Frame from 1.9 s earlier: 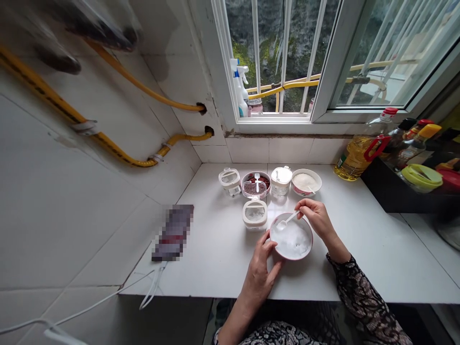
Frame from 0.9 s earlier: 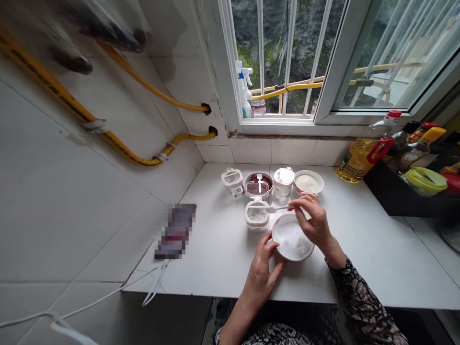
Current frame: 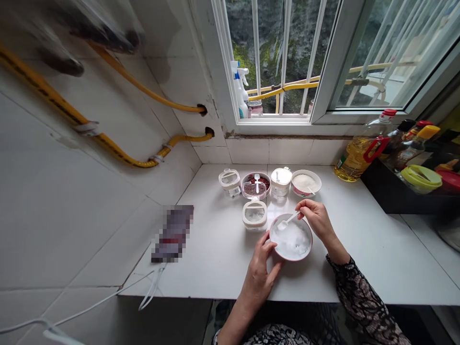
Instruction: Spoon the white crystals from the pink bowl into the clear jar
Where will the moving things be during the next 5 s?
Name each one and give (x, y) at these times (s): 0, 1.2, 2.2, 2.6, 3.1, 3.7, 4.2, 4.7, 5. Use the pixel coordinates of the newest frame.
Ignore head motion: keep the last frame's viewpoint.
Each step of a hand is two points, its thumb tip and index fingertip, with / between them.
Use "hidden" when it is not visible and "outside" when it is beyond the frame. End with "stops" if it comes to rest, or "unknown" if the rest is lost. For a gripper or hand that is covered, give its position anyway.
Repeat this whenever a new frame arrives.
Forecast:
small white plastic spoon: (289, 219) (283, 224) (288, 221) (273, 205) (290, 220) (288, 224) (282, 211) (274, 211) (289, 232)
right hand: (301, 208)/(296, 212) (291, 214)/(286, 220) (299, 211)/(294, 214) (287, 203)/(282, 204) (297, 209)/(292, 215) (298, 212)/(293, 216) (293, 204)/(289, 206) (288, 210)/(279, 213) (294, 217)/(291, 225)

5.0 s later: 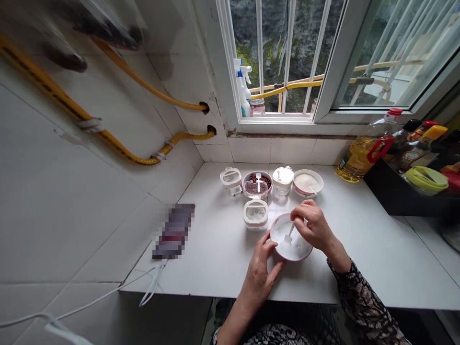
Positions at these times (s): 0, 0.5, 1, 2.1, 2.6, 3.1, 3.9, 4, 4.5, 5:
small white plastic spoon: (290, 232) (291, 228) (289, 226) (290, 223) (267, 208) (284, 223) (286, 224) (285, 224) (289, 222) (268, 207)
right hand: (296, 217)/(292, 225) (299, 213)/(295, 219) (298, 213)/(294, 219) (300, 210)/(295, 215) (280, 207)/(273, 208) (292, 214)/(286, 219) (295, 212)/(289, 218) (294, 213)/(288, 219) (299, 211)/(294, 214) (282, 206)/(276, 207)

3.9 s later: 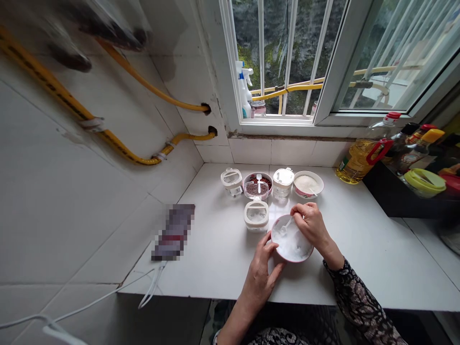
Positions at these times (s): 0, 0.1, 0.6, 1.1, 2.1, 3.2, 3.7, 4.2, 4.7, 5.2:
small white plastic spoon: (287, 225) (286, 225) (290, 222) (270, 207) (288, 224) (286, 231) (291, 225) (289, 215) (272, 210) (286, 227)
right hand: (296, 213)/(290, 219) (295, 214)/(289, 220) (300, 212)/(295, 215) (284, 207)/(277, 207) (299, 212)/(294, 217) (294, 218)/(290, 224) (301, 212)/(296, 217) (300, 206)/(296, 208) (289, 209)/(281, 211) (294, 217)/(289, 222)

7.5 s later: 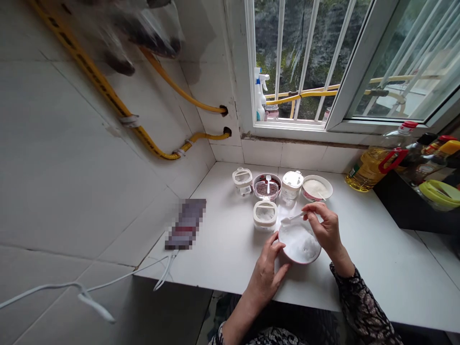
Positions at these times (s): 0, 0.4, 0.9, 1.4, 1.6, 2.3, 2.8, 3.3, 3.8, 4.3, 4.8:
small white plastic spoon: (294, 218) (291, 228) (296, 224) (274, 216) (300, 215) (300, 225) (297, 226) (292, 213) (285, 211) (292, 228) (296, 223)
right hand: (306, 211)/(300, 212) (300, 220)/(294, 225) (307, 214)/(303, 217) (290, 215)/(280, 218) (311, 209)/(305, 213) (311, 214)/(305, 219) (307, 216)/(302, 221) (305, 209)/(301, 209) (301, 212)/(294, 211) (302, 220)/(296, 224) (308, 214)/(304, 216)

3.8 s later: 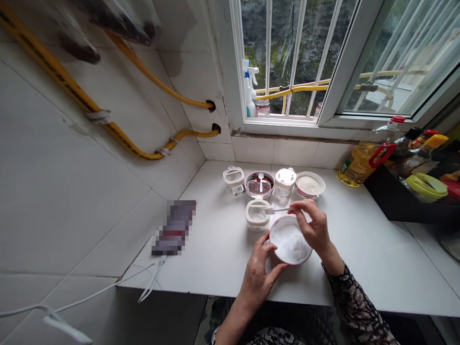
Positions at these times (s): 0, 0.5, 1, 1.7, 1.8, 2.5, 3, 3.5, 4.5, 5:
small white plastic spoon: (278, 210) (285, 227) (289, 222) (288, 215) (301, 221) (296, 229) (296, 228) (295, 229) (274, 206) (293, 220)
right hand: (294, 210)/(287, 210) (295, 218)/(290, 223) (301, 211)/(297, 213) (301, 208)/(296, 211) (310, 209)/(305, 214) (305, 214)/(300, 220) (303, 214)/(300, 222) (302, 214)/(299, 224) (290, 206)/(284, 205) (302, 211)/(296, 216)

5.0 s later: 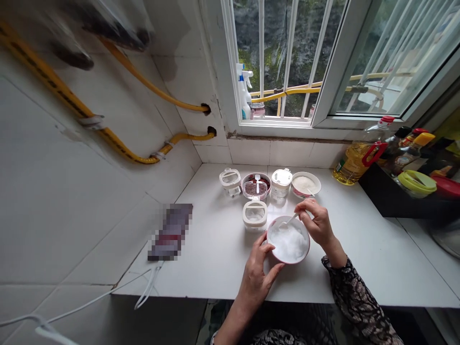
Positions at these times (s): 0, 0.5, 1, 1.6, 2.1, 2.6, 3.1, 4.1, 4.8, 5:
small white plastic spoon: (290, 219) (291, 226) (271, 208) (286, 231) (289, 225) (274, 211) (288, 217) (289, 221) (282, 213) (285, 222)
right hand: (299, 210)/(293, 215) (300, 213)/(296, 218) (285, 208)/(279, 209) (292, 219)/(288, 226) (300, 213)/(294, 217) (288, 207)/(282, 208) (297, 209)/(290, 213) (300, 210)/(295, 213) (294, 209)/(286, 210) (294, 215)/(288, 219)

